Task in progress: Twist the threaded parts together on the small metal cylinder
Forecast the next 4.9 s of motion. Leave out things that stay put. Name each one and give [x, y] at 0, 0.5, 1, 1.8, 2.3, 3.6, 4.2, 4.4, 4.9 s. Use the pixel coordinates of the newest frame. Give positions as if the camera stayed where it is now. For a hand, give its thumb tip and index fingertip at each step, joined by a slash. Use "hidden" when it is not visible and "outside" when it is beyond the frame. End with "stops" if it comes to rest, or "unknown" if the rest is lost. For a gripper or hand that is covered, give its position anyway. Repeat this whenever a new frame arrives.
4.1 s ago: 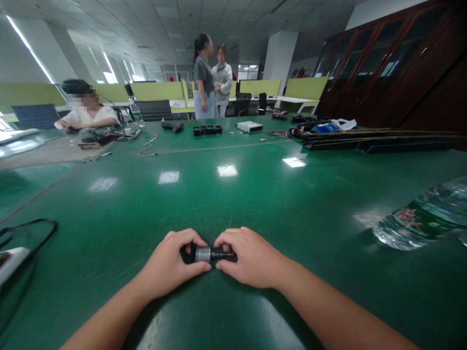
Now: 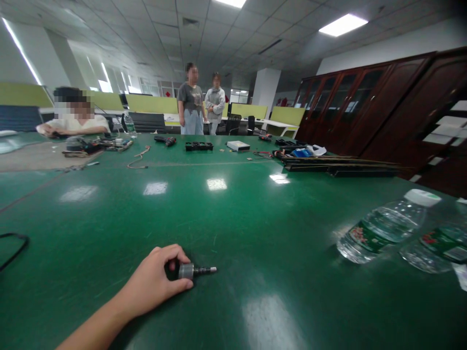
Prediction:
black coil spring: [202, 270] [202, 271] [202, 273] [203, 271] [203, 272] [205, 272] [226, 263] [224, 266] [204, 273]

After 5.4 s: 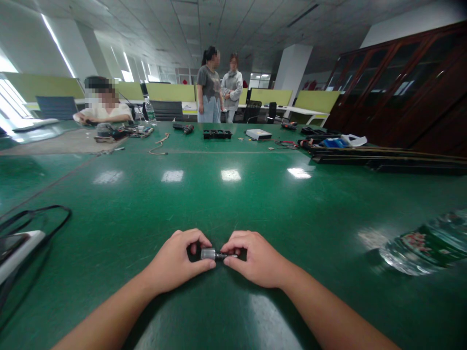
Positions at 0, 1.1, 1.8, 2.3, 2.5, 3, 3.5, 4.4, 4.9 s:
black coil spring: [223, 256] [225, 256] [224, 256] [224, 256] [224, 256] [247, 249] [223, 256] stops
right hand: [226, 262]/[221, 259] [223, 264]/[220, 257] [221, 265]/[218, 257] [221, 263]/[218, 258] [222, 264]/[219, 258] [244, 256]/[243, 254] [230, 266]/[222, 254] [222, 266]/[219, 258] [223, 266]/[221, 261]

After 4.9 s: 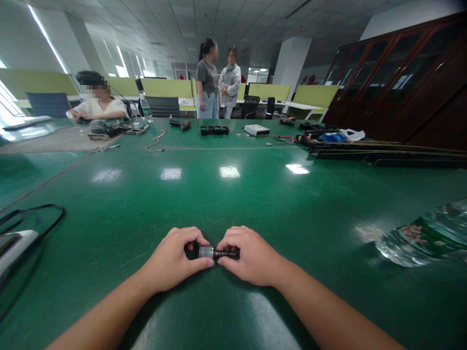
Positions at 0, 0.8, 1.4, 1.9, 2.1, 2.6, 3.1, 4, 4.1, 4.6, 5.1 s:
black coil spring: [222, 254] [243, 248] [228, 251] [221, 253] [220, 254] [219, 254] [221, 253] [221, 254] [222, 254] [222, 254] [248, 245]
right hand: [220, 262]/[218, 257] [243, 253]/[241, 253] [232, 256]/[227, 251] [227, 259]/[220, 252] [225, 260]/[219, 256] [224, 263]/[219, 257] [221, 265]/[217, 254] [221, 261]/[217, 258] [222, 261]/[217, 258] [228, 260]/[224, 257] [249, 249]/[245, 248]

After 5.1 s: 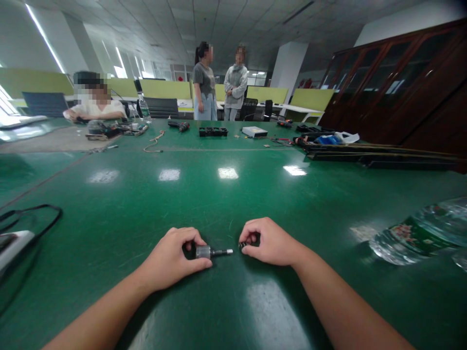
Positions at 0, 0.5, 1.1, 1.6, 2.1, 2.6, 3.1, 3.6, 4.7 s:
black coil spring: [245, 245] [239, 249] [220, 253] [217, 255] [218, 254] [218, 253] [220, 254] [221, 254] [226, 254]
right hand: [246, 248]/[242, 248] [239, 255]/[234, 254] [231, 257]/[221, 246] [223, 259]/[217, 253] [221, 259]/[214, 253] [216, 259]/[212, 253] [218, 261]/[214, 256] [219, 262]/[216, 257] [228, 261]/[226, 257]

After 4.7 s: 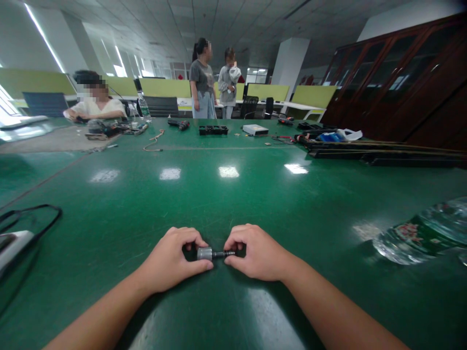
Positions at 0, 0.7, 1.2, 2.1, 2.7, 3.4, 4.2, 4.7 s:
black coil spring: [227, 254] [235, 250] [218, 251] [220, 252] [220, 252] [221, 251] [239, 249] [219, 252]
right hand: [228, 261]/[227, 257] [235, 257]/[233, 254] [224, 258]/[217, 250] [219, 262]/[214, 253] [221, 259]/[218, 255] [220, 261]/[220, 254] [236, 256]/[235, 253] [227, 259]/[218, 249]

